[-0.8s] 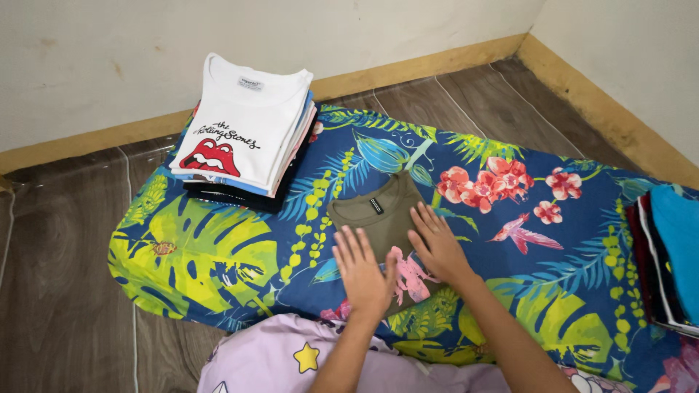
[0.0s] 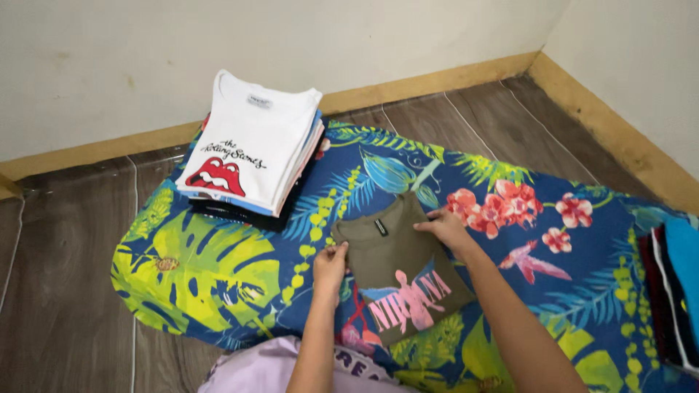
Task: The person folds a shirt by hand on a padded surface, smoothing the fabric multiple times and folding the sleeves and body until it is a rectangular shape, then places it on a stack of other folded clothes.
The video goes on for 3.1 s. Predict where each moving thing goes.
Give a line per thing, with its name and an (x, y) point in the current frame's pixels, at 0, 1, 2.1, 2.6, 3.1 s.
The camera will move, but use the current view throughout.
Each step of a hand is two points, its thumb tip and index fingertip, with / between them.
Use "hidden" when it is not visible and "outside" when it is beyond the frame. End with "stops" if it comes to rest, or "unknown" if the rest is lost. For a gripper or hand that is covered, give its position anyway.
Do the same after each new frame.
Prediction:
olive green Nirvana T-shirt: (400, 267) (296, 121) (265, 145) (253, 138) (253, 138)
left hand: (345, 245)/(344, 251) (220, 52)/(225, 53) (234, 83)/(223, 75) (286, 164)/(278, 149) (404, 231)/(394, 210)
right hand: (419, 227)/(429, 218) (360, 81)/(342, 76) (304, 102)/(317, 77) (326, 212)/(333, 184) (487, 256)/(502, 231)

